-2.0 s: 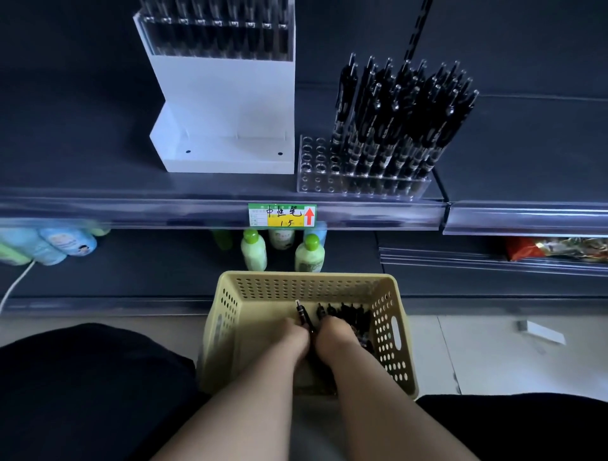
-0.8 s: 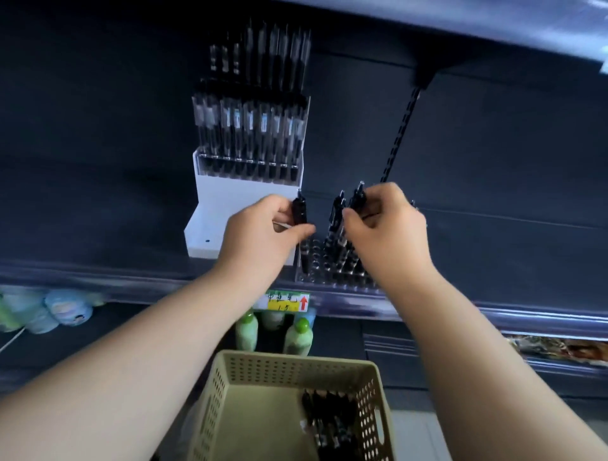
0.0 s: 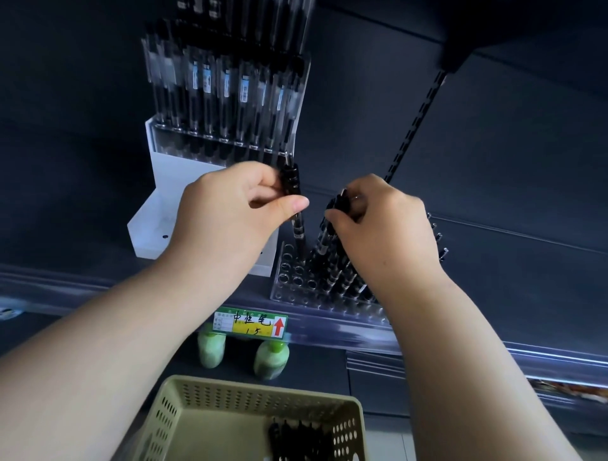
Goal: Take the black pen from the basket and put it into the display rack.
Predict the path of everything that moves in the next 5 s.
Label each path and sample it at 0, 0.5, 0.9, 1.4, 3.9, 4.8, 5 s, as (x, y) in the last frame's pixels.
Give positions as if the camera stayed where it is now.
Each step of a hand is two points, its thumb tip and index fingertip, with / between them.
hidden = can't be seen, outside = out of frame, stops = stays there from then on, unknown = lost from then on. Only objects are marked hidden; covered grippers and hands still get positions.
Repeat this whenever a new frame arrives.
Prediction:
black pen: (332, 231) (331, 243) (332, 245) hidden hidden hidden hidden
black pen: (295, 208) (282, 204) (291, 208) (330, 243) hidden hidden hidden
left hand: (304, 196)/(293, 190) (294, 198)/(286, 190) (301, 198)/(294, 188) (342, 239)/(338, 231) (279, 442)/(275, 456) (267, 459)/(268, 455) (268, 437)/(265, 433)
right hand: (324, 206)/(337, 194) (343, 208)/(329, 193) (370, 226)/(341, 217) (377, 220)/(353, 208) (303, 447)/(298, 444) outside/(284, 460) (269, 436)/(268, 433)

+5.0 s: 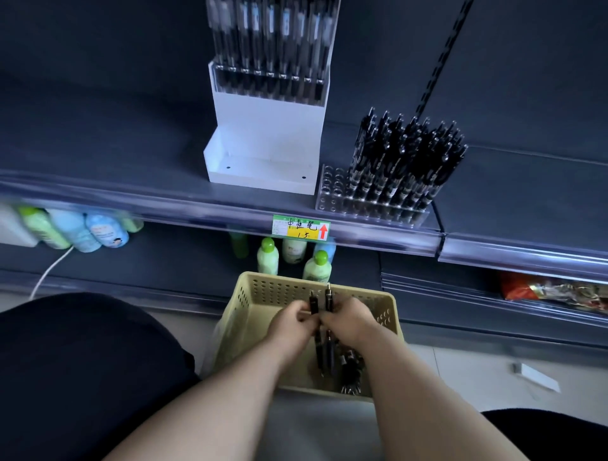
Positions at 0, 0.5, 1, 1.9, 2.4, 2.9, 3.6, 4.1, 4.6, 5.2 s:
black pen: (330, 328) (330, 224) (362, 91) (349, 125) (350, 127) hidden hidden hidden hidden hidden
black pen: (317, 334) (312, 236) (306, 142) (299, 139) (318, 120) (350, 127) (346, 144) stops
left hand: (319, 316)/(317, 312) (320, 216)/(317, 204) (309, 123)/(309, 104) (300, 128)/(303, 116) (318, 114)/(321, 100) (347, 118)/(356, 102) (347, 142)/(350, 132) (341, 142)/(343, 138) (334, 152)/(333, 147) (290, 287)/(299, 277)
right hand: (320, 313)/(319, 313) (327, 218)/(331, 199) (372, 71)/(374, 49) (363, 97)/(350, 94) (373, 93)/(354, 94) (383, 94)/(363, 93) (388, 92)/(369, 93) (387, 92)/(368, 94) (369, 105)/(351, 112) (336, 314)/(334, 309)

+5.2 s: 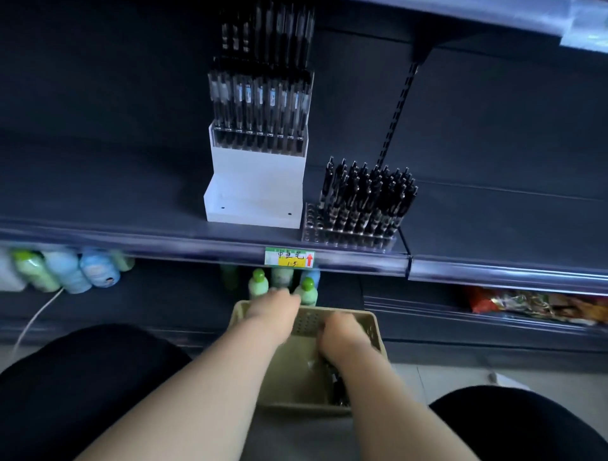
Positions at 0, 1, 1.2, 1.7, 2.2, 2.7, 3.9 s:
black pen: hidden (321, 368) (323, 358) (325, 291) (339, 171) (325, 178) (321, 188)
black pen: hidden (311, 368) (312, 362) (310, 307) (306, 178) (302, 177) (290, 181)
left hand: (283, 311)/(290, 302) (313, 357)/(311, 361) (316, 352)/(309, 346) (317, 286)/(313, 284) (318, 168)/(299, 168) (310, 166)/(294, 169) (297, 167)/(280, 170)
right hand: (325, 333)/(323, 330) (326, 361)/(324, 365) (315, 347)/(325, 351) (319, 288)/(322, 283) (343, 155)/(350, 144) (323, 163)/(330, 154) (341, 170)/(328, 162)

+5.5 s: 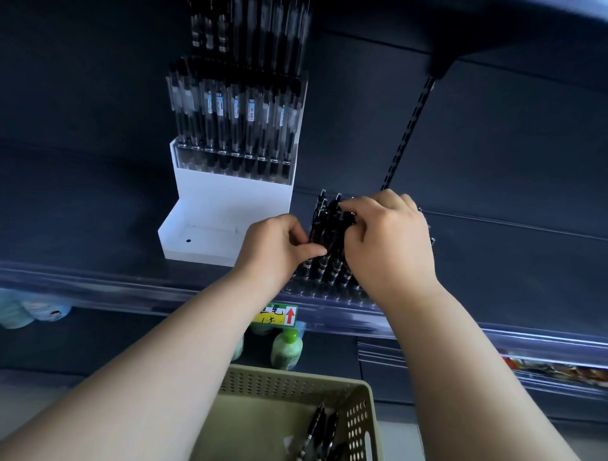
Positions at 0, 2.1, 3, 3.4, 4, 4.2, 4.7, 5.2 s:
black pen: hidden (315, 429) (322, 212) (307, 193) (300, 203) (298, 218) (298, 218) hidden
black pen: hidden (305, 439) (256, 223) (274, 196) (273, 208) (269, 206) (283, 204) (303, 226)
left hand: (327, 247)/(305, 246) (298, 446)/(303, 438) (264, 232)/(264, 218) (278, 209)/(278, 199) (279, 220)/(276, 210) (276, 217)/(272, 208) (290, 215)/(286, 206) (300, 237)/(300, 224)
right hand: (363, 223)/(344, 199) (313, 420)/(320, 414) (336, 200)/(358, 148) (317, 168)/(317, 139) (309, 178)/(306, 157) (311, 183)/(306, 169) (326, 182)/(307, 176) (345, 187)/(323, 184)

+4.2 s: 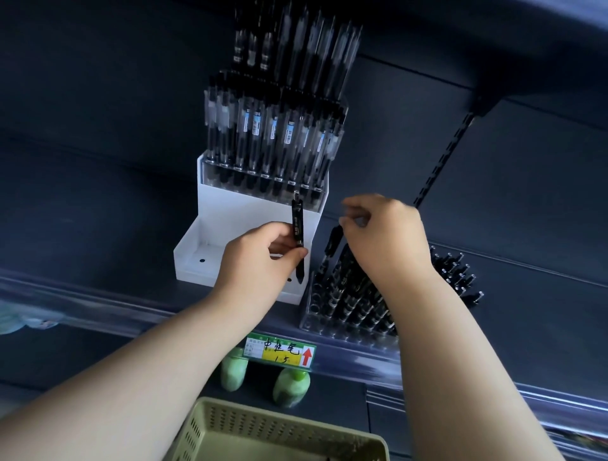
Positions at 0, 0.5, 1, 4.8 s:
black pen: (298, 237) (314, 236) (329, 258) hidden
left hand: (304, 249)/(302, 238) (320, 248)/(318, 239) (326, 270)/(326, 256) (328, 411)/(318, 389)
right hand: (346, 216)/(341, 200) (365, 217)/(343, 208) (386, 226)/(360, 219) (345, 397)/(355, 384)

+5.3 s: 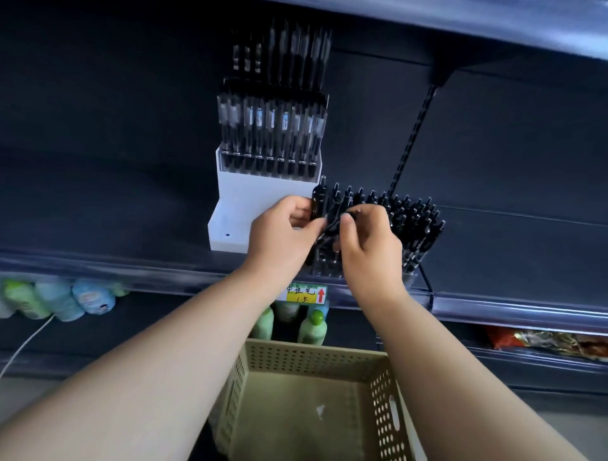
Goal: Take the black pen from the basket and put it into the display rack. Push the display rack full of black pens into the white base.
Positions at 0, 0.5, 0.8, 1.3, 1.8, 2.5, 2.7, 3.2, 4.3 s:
clear pen display rack: (366, 259) (366, 259) (366, 259) (366, 259) (366, 259) (366, 259) (366, 259) (366, 259) (381, 260)
black pen: (336, 230) (339, 192) (332, 205) (328, 215) (328, 217) hidden hidden hidden hidden
black pen: (318, 221) (293, 209) (288, 213) (292, 215) (305, 211) (330, 227) (327, 228) (327, 230) hidden
left hand: (324, 217)/(319, 206) (298, 204)/(293, 187) (292, 207)/(288, 192) (297, 210)/(292, 194) (308, 206)/(307, 192) (338, 232)/(330, 226) (333, 230)/(325, 226) (321, 248)/(307, 243) (347, 266)/(315, 260)
right hand: (345, 215)/(347, 213) (352, 163)/(357, 153) (338, 182)/(340, 170) (337, 196)/(334, 195) (343, 196)/(339, 199) (371, 201)/(361, 195) (373, 202)/(363, 195) (454, 185)/(445, 167) (398, 276)/(421, 274)

